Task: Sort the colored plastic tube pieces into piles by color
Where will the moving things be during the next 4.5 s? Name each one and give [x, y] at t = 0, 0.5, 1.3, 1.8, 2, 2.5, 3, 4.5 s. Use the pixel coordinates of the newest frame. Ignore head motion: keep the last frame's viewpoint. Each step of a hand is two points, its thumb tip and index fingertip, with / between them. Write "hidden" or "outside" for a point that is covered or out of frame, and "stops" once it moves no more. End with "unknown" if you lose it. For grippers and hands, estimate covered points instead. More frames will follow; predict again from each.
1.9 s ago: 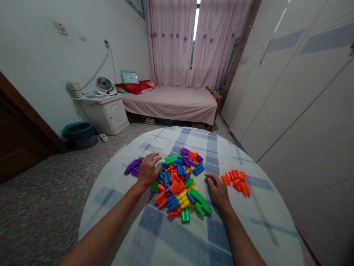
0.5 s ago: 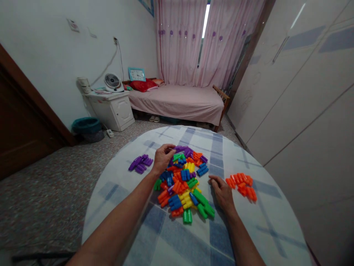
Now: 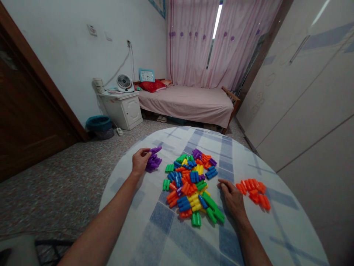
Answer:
purple tube piece: [156, 150] [149, 154] [153, 156] [153, 156] [153, 156] [153, 156] [153, 156] hidden
purple tube piece: [196, 153] [196, 153] [196, 153] [196, 153] [196, 153] [196, 153] [196, 153] [171, 140]
left hand: [152, 152]/[150, 149] [151, 154]/[152, 152] [158, 172]/[161, 169] [166, 179]/[165, 170] [170, 174]/[169, 166] [172, 168]/[174, 165] [172, 164]/[175, 162] [170, 146]/[172, 141]

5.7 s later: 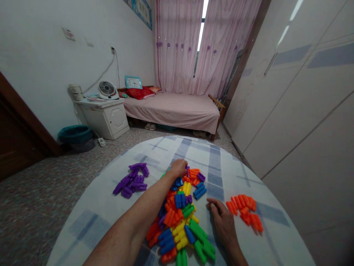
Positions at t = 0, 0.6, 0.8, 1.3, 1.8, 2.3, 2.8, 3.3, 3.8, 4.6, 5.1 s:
purple tube piece: [188, 171] [139, 169] [141, 169] hidden hidden hidden hidden hidden hidden hidden hidden
purple tube piece: [201, 177] [201, 177] [201, 177] [201, 177] [204, 174] [125, 169] [134, 167] [134, 167] hidden hidden hidden
bunch of orange tube pieces: hidden [196, 176] [196, 176] [196, 176] [196, 176] [196, 176] [196, 176] [196, 176] [194, 176] [208, 180] [220, 186]
left hand: [185, 170]/[186, 168] [139, 174]/[142, 167] [141, 173]/[143, 169] [199, 180]/[203, 175] [200, 175]/[201, 175] [126, 171]/[127, 166] [152, 180]/[154, 176] [156, 182]/[159, 180] stops
right hand: [212, 205]/[207, 201] [212, 204]/[207, 201] [212, 205]/[207, 200] [212, 205]/[207, 201] [212, 205]/[207, 200] [212, 204]/[207, 200] [212, 204]/[206, 200] [212, 205]/[206, 200] [199, 184]/[197, 170] [207, 180]/[207, 177] [227, 185]/[227, 186]

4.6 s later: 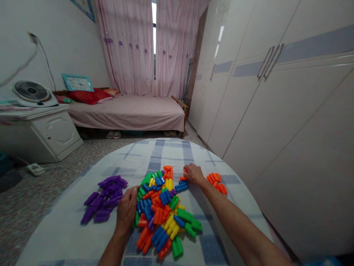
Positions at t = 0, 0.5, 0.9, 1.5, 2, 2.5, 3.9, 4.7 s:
bunch of orange tube pieces: [186, 171] [196, 173] [205, 175] hidden hidden hidden hidden hidden
single orange tube piece: [183, 179] [183, 179] [182, 178] [201, 164] [202, 172] [202, 172] hidden hidden
pile of orange tube pieces: [217, 183] [217, 183] [217, 183] [217, 183] [217, 183] [217, 183] [211, 180] [204, 174]
right hand: [185, 172]/[185, 169] [201, 170]/[201, 171] [182, 180]/[180, 179] [202, 167]/[200, 164] [200, 168]/[200, 166] [170, 172]/[164, 167] [208, 190]/[215, 174] [183, 189]/[177, 179]

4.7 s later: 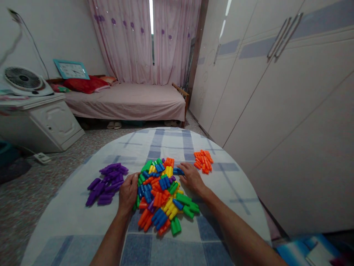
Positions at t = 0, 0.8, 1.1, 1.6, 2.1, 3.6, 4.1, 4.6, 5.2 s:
blue tube piece: [179, 171] [220, 191] stops
blue tube piece: [165, 183] [165, 183] [165, 183] [162, 183] [206, 177] [218, 182] stops
blue tube piece: [159, 166] [159, 166] [159, 166] [159, 166] [159, 166] [158, 168] [219, 170] [223, 184] [225, 185]
right hand: [182, 176]/[177, 166] [222, 194]/[219, 185] [195, 195]/[191, 185] [162, 189]/[161, 177] [208, 176]/[204, 170] [157, 171]/[157, 166] [218, 172]/[217, 167] [224, 179]/[223, 176] [142, 199]/[146, 194]

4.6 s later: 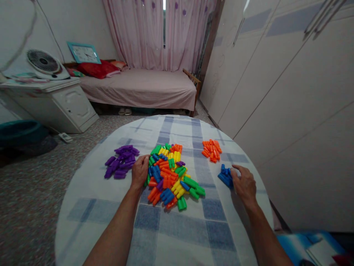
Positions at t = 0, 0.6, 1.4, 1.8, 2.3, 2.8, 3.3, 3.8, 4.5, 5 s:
blue tube piece: [156, 174] [155, 173] [218, 175] [222, 181] [224, 183] stops
blue tube piece: [163, 157] [163, 157] [163, 157] [163, 157] [163, 157] [164, 155] [229, 175] [232, 174] stops
right hand: [232, 168]/[231, 165] [152, 178]/[156, 174] [223, 174]/[221, 170] [228, 179]/[227, 177] [180, 159]/[179, 153] [165, 157]/[165, 155] [237, 171]/[233, 168] [240, 176]/[235, 172] [197, 161]/[194, 158] [197, 162]/[192, 160]

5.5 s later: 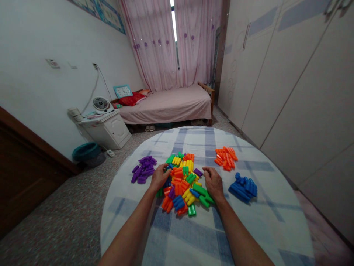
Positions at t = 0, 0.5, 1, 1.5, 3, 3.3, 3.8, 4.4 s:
blue tube piece: [168, 168] [167, 167] [176, 163] [200, 179] [242, 178] [242, 178] [242, 178] hidden
blue tube piece: [168, 183] [168, 183] [168, 183] [168, 183] [162, 178] [176, 178] [209, 194] [243, 179]
left hand: [169, 169]/[169, 166] [169, 171]/[168, 168] [177, 162]/[174, 160] [192, 178]/[193, 175] [164, 179]/[163, 175] [175, 180]/[174, 172] [211, 198]/[213, 188] [159, 185]/[158, 179]
right hand: [206, 171]/[202, 169] [206, 173]/[201, 170] [204, 171]/[200, 167] [204, 177]/[200, 171] [260, 174]/[254, 170] [238, 181]/[232, 174] [215, 193]/[212, 187] [250, 179]/[247, 176]

